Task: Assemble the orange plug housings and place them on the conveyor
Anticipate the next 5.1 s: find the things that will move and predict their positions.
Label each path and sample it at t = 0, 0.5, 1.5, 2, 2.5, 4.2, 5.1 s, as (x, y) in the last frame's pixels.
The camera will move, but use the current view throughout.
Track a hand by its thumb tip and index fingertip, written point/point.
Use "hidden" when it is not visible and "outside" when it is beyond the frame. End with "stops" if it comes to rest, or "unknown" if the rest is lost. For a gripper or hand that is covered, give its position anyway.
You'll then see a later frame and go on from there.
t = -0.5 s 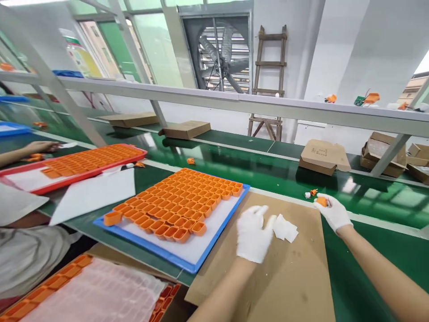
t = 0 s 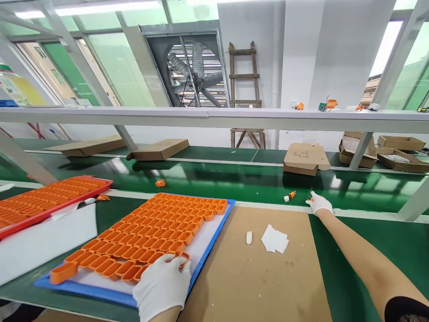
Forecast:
orange housing with wired plug cap: (294, 199) (283, 194) stops
orange plug housing: (184, 259) (258, 264) (285, 262) (285, 236) (289, 231) (293, 239) (290, 240)
white-padded circuit board with orange plug cap: (290, 197) hidden hidden (304, 230) (310, 216) (306, 227) (311, 221)
black metal tweezers: hidden hidden hidden (322, 249) (326, 249) (308, 271) (325, 251)
left hand: (189, 255)/(184, 263) (259, 263)/(256, 269) (300, 252)/(299, 258) (294, 247)/(291, 229) (290, 238)/(292, 235) (294, 235)/(296, 240) (292, 240)/(292, 232)

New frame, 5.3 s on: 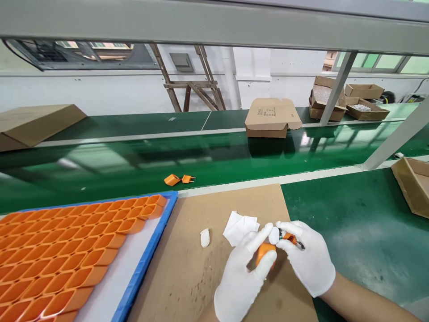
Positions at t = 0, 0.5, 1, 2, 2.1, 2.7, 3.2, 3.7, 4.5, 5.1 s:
orange plug housing: (265, 253) (263, 251) (260, 248) (258, 246) (259, 247) (263, 247) (264, 242) (262, 246) (261, 240) (251, 240)
white-padded circuit board with orange plug cap: (280, 236) (279, 234) (280, 234) (273, 248) (273, 248) (285, 249) (281, 242) (273, 246) (272, 225) (272, 234)
black metal tweezers: (300, 245) (298, 242) (303, 243) (301, 258) (300, 259) (288, 282) hidden hidden hidden hidden
left hand: (270, 248)/(272, 228) (271, 248)/(272, 228) (256, 227)/(267, 221) (253, 234)/(265, 232) (255, 236)/(266, 233) (270, 240)/(270, 237) (269, 238)/(269, 232) (264, 249)/(267, 234) (273, 242)/(266, 227) (259, 233)/(255, 222)
right hand: (284, 237)/(274, 229) (282, 237)/(274, 228) (284, 236)/(277, 224) (280, 248)/(276, 234) (280, 248)/(274, 235) (277, 239)/(281, 265) (277, 249)/(268, 236) (279, 254)/(271, 235) unknown

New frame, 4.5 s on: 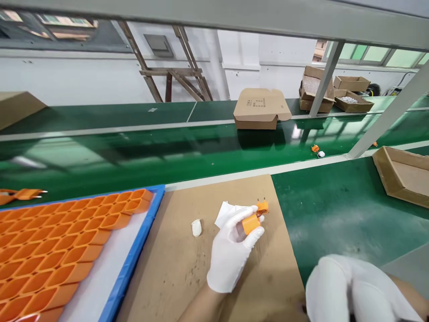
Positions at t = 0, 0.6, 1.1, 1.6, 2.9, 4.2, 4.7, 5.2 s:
orange plug housing: (251, 224) (241, 226) (246, 228) (256, 230) (262, 229) (255, 234) (256, 236) (255, 229)
white-padded circuit board with orange plug cap: (261, 210) (260, 218) (260, 226) (266, 229) (275, 237) hidden (268, 230) (266, 227)
black metal tweezers: hidden hidden (289, 238) (290, 230) (286, 253) (283, 258) (278, 230) (286, 237)
left hand: (262, 225)/(255, 213) (249, 219)/(245, 209) (256, 232)/(257, 213) (262, 233)/(262, 217) (268, 235)/(264, 216) (264, 232)/(260, 215) (260, 234)/(257, 218) (265, 235)/(260, 217)

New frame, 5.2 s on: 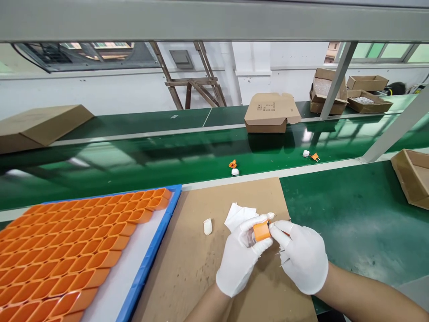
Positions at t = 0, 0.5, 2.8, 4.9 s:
orange plug housing: (261, 232) (279, 225) (245, 267) (217, 185)
white-padded circuit board with orange plug cap: (268, 234) (291, 225) hidden hidden
black metal tweezers: (292, 242) (301, 252) (290, 266) hidden
left hand: (271, 239)/(266, 220) (267, 234)/(261, 217) (279, 256)/(279, 237) (65, 318)/outside
right hand: (291, 242)/(271, 230) (285, 242)/(273, 221) (263, 246)/(270, 252) (243, 164)/(247, 158)

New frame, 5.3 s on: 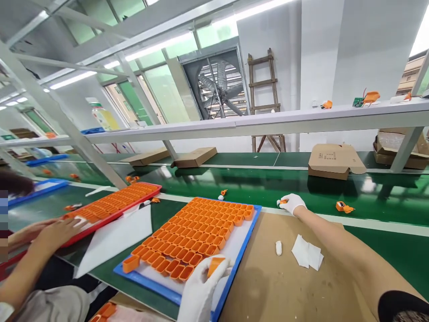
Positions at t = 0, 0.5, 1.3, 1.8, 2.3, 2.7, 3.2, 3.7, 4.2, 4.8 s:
orange plug housing: (216, 267) (321, 264) (319, 259) (321, 264) (323, 267) (324, 266) (320, 262) (321, 261) (324, 259) (333, 271)
white-padded circuit board with orange plug cap: (282, 202) (337, 251) (339, 250) (352, 254) (353, 254) (350, 253) (347, 255) (350, 248) (350, 251) (349, 254)
black metal tweezers: hidden (365, 274) hidden hidden (376, 283) (367, 282) (370, 286) (371, 277) (373, 278) (366, 282)
left hand: (228, 261)/(225, 261) (324, 243)/(326, 256) (332, 250)/(330, 258) (338, 263)/(334, 266) (338, 273)/(332, 255) (335, 265)/(334, 261) (334, 266)/(330, 253) (324, 265)/(329, 247) (325, 261)/(329, 244) (334, 273)/(343, 255)
right hand: (280, 204)/(282, 202) (337, 261)/(334, 250) (336, 278)/(330, 275) (344, 271)/(336, 251) (347, 274)/(341, 257) (346, 273)/(337, 253) (346, 271)/(335, 255) (350, 270)/(341, 253) (347, 267)/(341, 255) (349, 276)/(337, 263)

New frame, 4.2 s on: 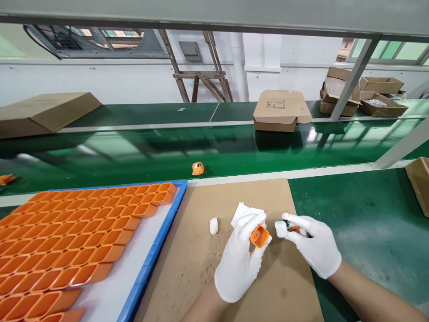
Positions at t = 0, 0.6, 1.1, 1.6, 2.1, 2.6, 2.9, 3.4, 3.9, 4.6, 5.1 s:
orange plug housing: (259, 236) (269, 246) (259, 238) (255, 250) (249, 236) (257, 244) (263, 246) (264, 248) (265, 250) (258, 234) (262, 237)
white-padded circuit board with orange plug cap: (286, 229) (283, 231) (283, 233) (288, 235) (286, 235) (286, 234) (286, 239) (280, 247) (280, 245) (280, 236) (283, 238)
black metal tweezers: (308, 234) (301, 239) (309, 239) (315, 249) (313, 248) (310, 244) (310, 249) (307, 256) (305, 256) (301, 241) (307, 246)
left hand: (262, 235)/(266, 218) (271, 243)/(280, 226) (259, 236)/(266, 220) (257, 242)/(261, 230) (262, 239)/(257, 218) (260, 243)/(260, 230) (254, 242)/(266, 229) (258, 242)/(275, 229) (263, 243)/(271, 234) (267, 236)/(264, 224) (270, 241)/(268, 225)
right hand: (285, 230)/(281, 219) (287, 238)/(276, 228) (283, 237)/(280, 223) (290, 238)/(285, 223) (291, 238)/(285, 222) (293, 236)/(285, 220) (292, 240)/(284, 225) (288, 246)/(278, 231) (287, 243)/(275, 230) (279, 239)/(273, 232) (286, 239)/(280, 225)

